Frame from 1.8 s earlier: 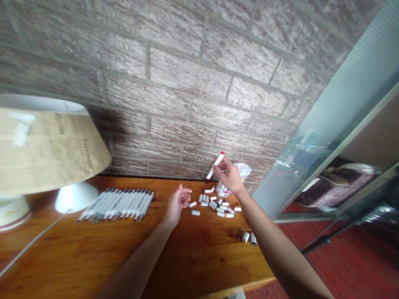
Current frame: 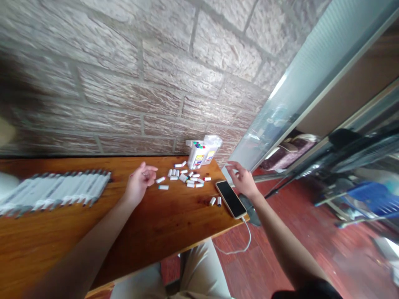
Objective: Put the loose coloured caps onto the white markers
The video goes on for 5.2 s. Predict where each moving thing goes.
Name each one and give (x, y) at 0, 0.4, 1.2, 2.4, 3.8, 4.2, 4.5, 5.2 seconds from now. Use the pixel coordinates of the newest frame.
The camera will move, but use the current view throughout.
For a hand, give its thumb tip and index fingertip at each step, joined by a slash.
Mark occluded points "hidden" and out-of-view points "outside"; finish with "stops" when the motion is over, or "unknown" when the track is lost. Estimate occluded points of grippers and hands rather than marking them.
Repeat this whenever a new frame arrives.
white dual-tip marker with grey nib: hidden hidden hidden (147, 174) (156, 173) (160, 175) (163, 179) (160, 172)
white cap with yellowish end: hidden hidden hidden hidden hidden (174, 164) (177, 162) (168, 170)
left hand: (147, 163)/(156, 171) (149, 166)/(157, 173) (167, 179)/(165, 184) (145, 176)/(142, 179) (156, 173)/(161, 169) (163, 178)/(166, 172) (164, 184)/(168, 177) (165, 175)/(166, 171)
right hand: (228, 168)/(227, 165) (239, 203)/(237, 192) (190, 172)/(193, 182) (183, 160)/(183, 171) (173, 175)/(174, 173) (176, 164)/(177, 159) (178, 164)/(178, 160) (169, 174)/(169, 166)

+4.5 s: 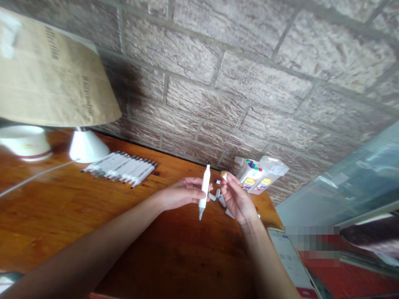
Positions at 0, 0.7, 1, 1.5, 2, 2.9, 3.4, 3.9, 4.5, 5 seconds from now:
white dual-tip marker with grey nib: (204, 191) (203, 181) (207, 186) (212, 191) (234, 185) (254, 177) (233, 186) (230, 185) (242, 187) (231, 189)
white cap with yellowish end: (224, 176) (212, 181) (211, 182) (211, 183) (210, 184) (212, 188) (204, 186) (204, 184) stops
left hand: (206, 198)/(210, 191) (208, 187)/(210, 183) (211, 194)/(213, 189) (213, 197)/(214, 192) (209, 190)/(210, 181) (212, 196)/(215, 189) (211, 191)/(210, 188) (210, 190)/(210, 188) stops
right hand: (225, 179)/(225, 175) (212, 187)/(214, 178) (211, 185)/(208, 180) (211, 185)/(208, 181) (236, 177)/(229, 174) (250, 174)/(240, 181) (225, 183)/(222, 185) (217, 186)/(215, 187) (228, 184)/(226, 182) (218, 187)/(218, 188)

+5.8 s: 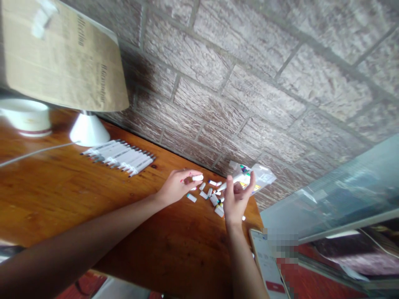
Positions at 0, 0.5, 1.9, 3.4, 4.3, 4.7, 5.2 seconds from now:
white dual-tip marker with grey nib: (234, 181) (239, 182) (226, 192) (234, 186) (232, 189) (231, 190) (225, 196)
white cap with yellowish end: (198, 178) (194, 179) (194, 182) (193, 173) (194, 185) stops
left hand: (201, 182)/(201, 178) (199, 183)/(200, 181) (198, 184)/(196, 184) (199, 175)/(200, 178) (202, 187)/(192, 194) (203, 187)/(195, 192) (196, 188)/(190, 193)
right hand: (231, 177)/(245, 172) (228, 181)/(226, 179) (213, 187)/(210, 185) (227, 180)/(226, 176) unknown

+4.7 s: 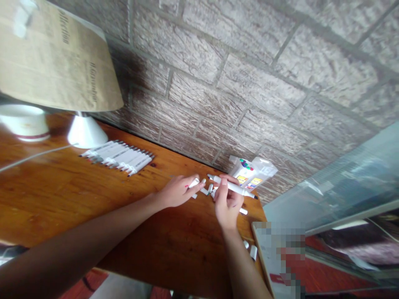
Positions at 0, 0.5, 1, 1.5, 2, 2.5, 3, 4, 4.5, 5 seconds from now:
white dual-tip marker with grey nib: (232, 186) (226, 193) (231, 186) (234, 192) (236, 192) (220, 194) (236, 188) (225, 180) (215, 183) (214, 184)
white cap with yellowish end: (194, 183) (193, 185) (192, 184) (192, 185) (192, 186) (193, 186) (191, 186) (196, 192) stops
left hand: (204, 184)/(196, 190) (197, 186)/(191, 192) (199, 184)/(192, 192) (201, 183)/(193, 191) (201, 184)/(192, 192) (199, 186)/(193, 192) (202, 184)/(192, 192) (203, 190)/(198, 197) (201, 191)/(198, 196) (204, 195)/(200, 200)
right hand: (222, 183)/(219, 179) (214, 186)/(211, 184) (221, 181)/(218, 181) (219, 184)/(215, 182) (221, 186)/(217, 183) (207, 187)/(204, 185) (227, 182)/(224, 178) (231, 181)/(234, 172) (222, 185)/(224, 177) (212, 188)/(207, 184)

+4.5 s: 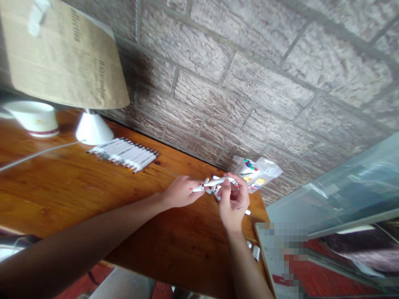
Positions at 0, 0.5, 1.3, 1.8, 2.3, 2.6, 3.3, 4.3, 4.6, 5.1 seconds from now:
white dual-tip marker with grey nib: (219, 181) (218, 182) (213, 183) (219, 180) (212, 176) (205, 178) (208, 181) (221, 176) (223, 174) (220, 179)
white cap with yellowish end: (198, 189) (200, 191) (200, 194) (206, 193) hidden hidden hidden hidden hidden hidden
left hand: (205, 188)/(201, 194) (207, 192)/(203, 197) (206, 202)/(206, 200) unknown
right hand: (226, 183)/(227, 175) (216, 186)/(211, 182) (202, 190)/(193, 187) (204, 186)/(199, 184) (205, 188)/(196, 182) (198, 194)/(191, 198) (213, 173)/(205, 184) (224, 172)/(213, 186) stops

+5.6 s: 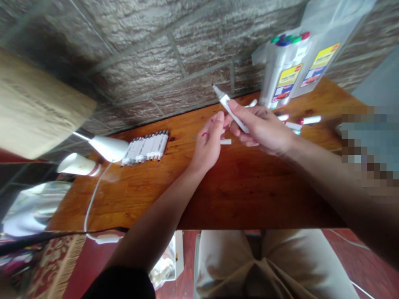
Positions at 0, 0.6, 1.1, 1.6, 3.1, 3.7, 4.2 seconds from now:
white dual-tip marker with grey nib: (233, 111) (220, 125) (224, 120) (222, 124) (261, 97) (266, 100) (285, 98)
white cap with yellowish end: hidden hidden hidden hidden (274, 121) (298, 108) (323, 93)
white cap with teal end: (226, 142) (226, 142) (226, 142) (226, 142) (218, 136) (227, 125) (219, 125)
left hand: (221, 116)/(234, 124) (214, 111)/(224, 122) (223, 115)/(233, 119) (220, 114)/(237, 111) (229, 130)/(228, 129) (227, 123)/(230, 124) (218, 119)/(217, 114)
right hand: (229, 103)/(225, 130) (219, 117)/(219, 129) (221, 110)/(228, 133) (218, 112)/(226, 137) (257, 87)/(255, 67) (260, 75)/(273, 95) (237, 104)/(236, 101)

